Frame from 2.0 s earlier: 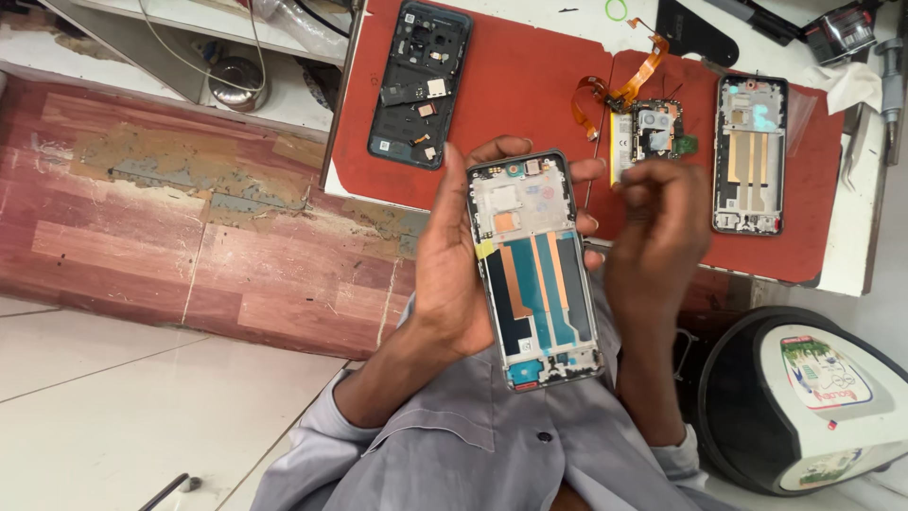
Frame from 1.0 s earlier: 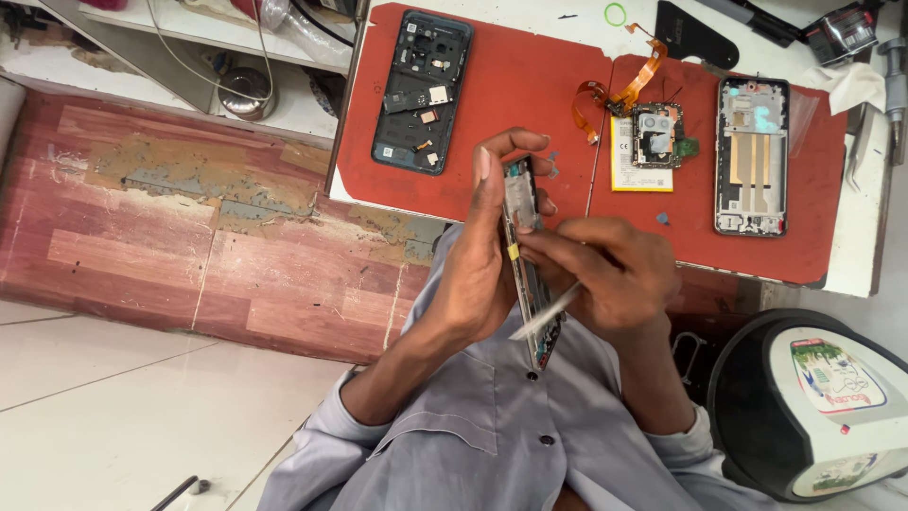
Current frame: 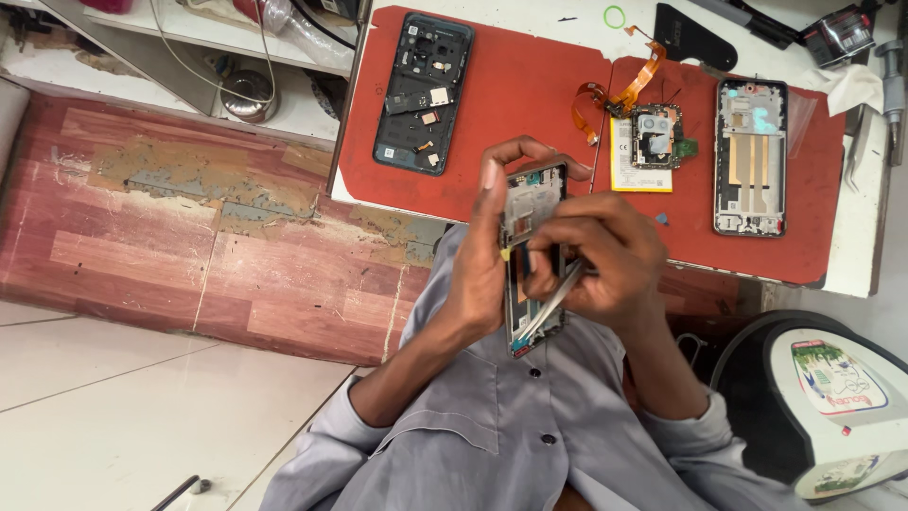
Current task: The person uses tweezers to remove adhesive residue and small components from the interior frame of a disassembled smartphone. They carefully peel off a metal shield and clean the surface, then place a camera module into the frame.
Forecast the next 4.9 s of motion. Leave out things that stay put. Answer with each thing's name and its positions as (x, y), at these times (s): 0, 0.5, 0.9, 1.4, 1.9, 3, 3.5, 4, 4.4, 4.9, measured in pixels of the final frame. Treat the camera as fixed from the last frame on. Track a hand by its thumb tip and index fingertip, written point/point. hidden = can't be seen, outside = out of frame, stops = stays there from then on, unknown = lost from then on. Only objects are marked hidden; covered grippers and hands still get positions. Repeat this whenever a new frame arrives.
smartphone mid-frame with teal and copper strips: (533, 255) (527, 222) (530, 221) (526, 218) (518, 215) (524, 230) (526, 244) (540, 243) (503, 234) (500, 237)
metal tweezers: (550, 304) (567, 318) (566, 277) (551, 282) (536, 271) (548, 350) (635, 395) (648, 223) (664, 220) (675, 189)
small yellow adhesive tab: (505, 254) (507, 262) (504, 254) (495, 244) (487, 244) (508, 258) (560, 240) (605, 224) (609, 218) (605, 215)
left hand: (486, 169)/(547, 166) (443, 232)/(490, 166) (431, 204)/(495, 161) (433, 178)/(496, 157) (429, 175)/(483, 151) (450, 202)/(492, 184) (435, 180)/(473, 179) (542, 262)/(487, 175) (515, 258)/(441, 191) (506, 277)/(434, 195)
right hand: (521, 247)/(542, 232) (515, 288)/(531, 252) (546, 295)/(551, 254) (537, 281)/(547, 267) (526, 275)/(539, 258) (513, 276)/(528, 259) (606, 275)/(610, 271) (614, 226)/(625, 221) (614, 227)/(654, 201) (612, 214)/(661, 211)

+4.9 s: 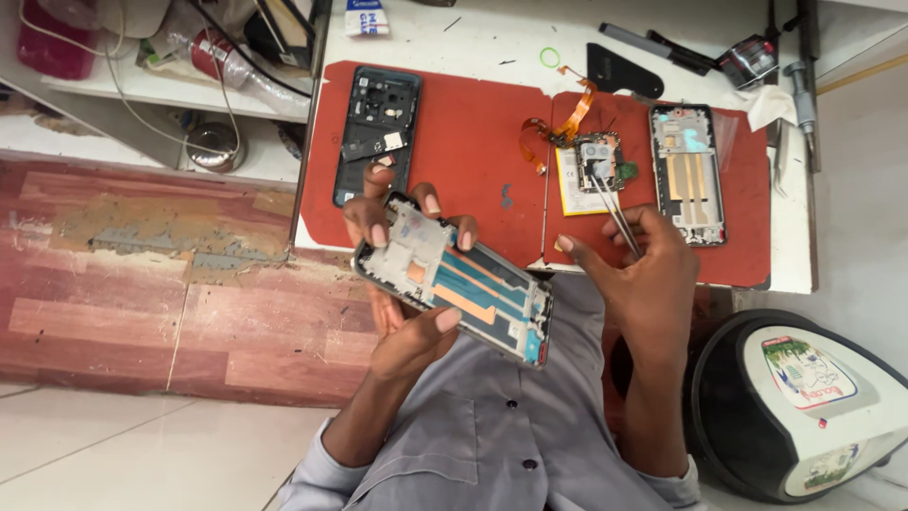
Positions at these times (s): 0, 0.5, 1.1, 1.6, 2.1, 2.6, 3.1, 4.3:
smartphone mid-frame with teal and copper strips: (454, 280) (445, 278) (465, 232) (486, 238) (499, 243) (501, 240) (503, 241) (508, 255)
metal tweezers: (617, 217) (539, 185) hidden hidden hidden hidden (451, 170) (451, 170)
circuit board with camera module: (597, 162) (597, 162) (597, 162) (584, 186) (601, 179) (667, 175) (628, 192) (537, 207)
left hand: (463, 317)/(388, 245) (419, 312)/(367, 230) (398, 153)/(405, 116) (412, 146)/(478, 123) (431, 145)/(514, 145) (461, 133)/(527, 145) (467, 136)/(538, 149) (486, 146)/(566, 172)
right hand: (566, 243)/(610, 237) (543, 215)/(552, 186) (527, 210)/(545, 191) (578, 210)/(614, 212) (602, 206)/(628, 201) (693, 197)/(715, 193) (670, 217)/(703, 216) (575, 215)/(590, 185)

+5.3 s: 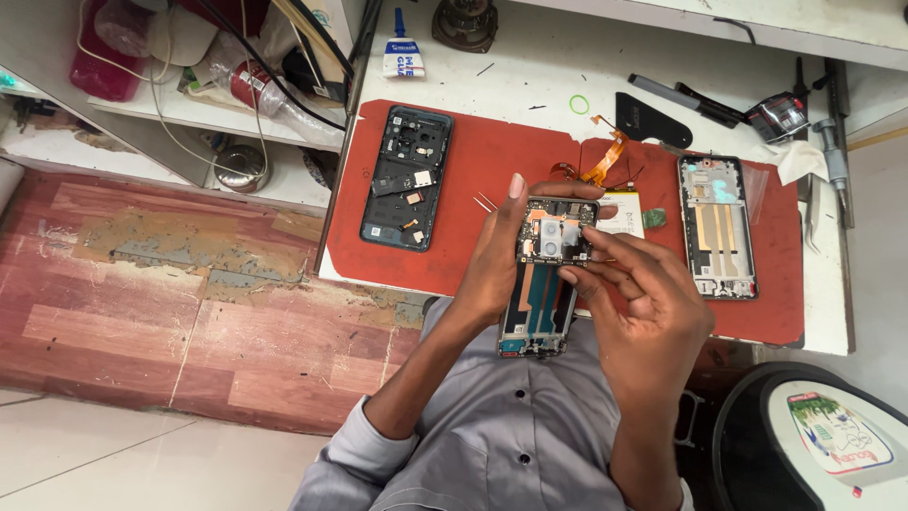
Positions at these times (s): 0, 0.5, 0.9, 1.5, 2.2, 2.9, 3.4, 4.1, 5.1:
smartphone mid-frame with teal and copper strips: (542, 281) (544, 281) (542, 280) (548, 281) (548, 284) (550, 286) (556, 290) (550, 296) (567, 305)
circuit board with camera module: (558, 233) (561, 233) (559, 228) (568, 230) (567, 233) (565, 233) (570, 237) (560, 240) (579, 255)
left hand: (511, 179)/(592, 194) (514, 181)/(593, 198) (525, 205)/(594, 182) (539, 207)/(590, 180) (516, 207)/(587, 188) (540, 231)/(592, 196) (548, 233)/(587, 203) (560, 264)/(570, 192) (579, 276)/(590, 196)
right hand: (579, 269)/(597, 227) (582, 263)/(595, 224) (566, 264)/(598, 223) (581, 268)/(587, 251) (586, 270)/(583, 258) (572, 276)/(579, 255) (587, 275)/(584, 254) (572, 290)/(577, 265) (602, 242)/(583, 228)

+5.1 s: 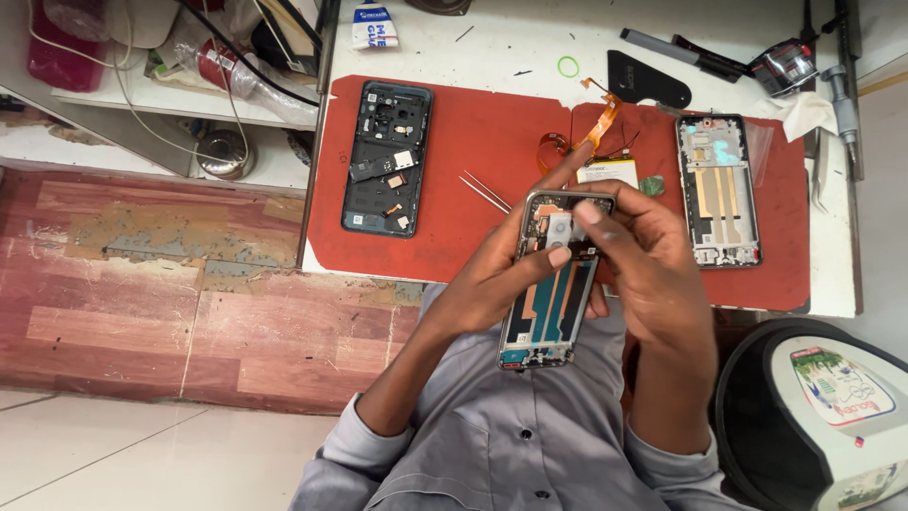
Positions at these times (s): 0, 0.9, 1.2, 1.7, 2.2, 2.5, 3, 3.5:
smartphone mid-frame with teal and copper strips: (555, 281) (546, 268) (549, 263) (579, 267) (583, 275) (582, 272) (589, 263) (592, 258)
circuit board with camera module: (566, 227) (556, 204) (561, 199) (596, 215) (599, 225) (598, 230) (607, 236) (606, 232)
left hand: (566, 251)/(576, 162) (534, 210)/(566, 153) (516, 202)/(549, 154) (546, 240)/(562, 209) (549, 242)/(564, 220) (554, 249)/(557, 231) (571, 270)/(569, 234) (561, 264)/(561, 232)
right hand: (590, 211)/(570, 197) (581, 232)/(577, 193) (586, 230)/(590, 183) (611, 249)/(636, 190) (616, 252)/(635, 205) (615, 252)/(627, 204) (585, 242)/(615, 203) (575, 232)/(603, 206)

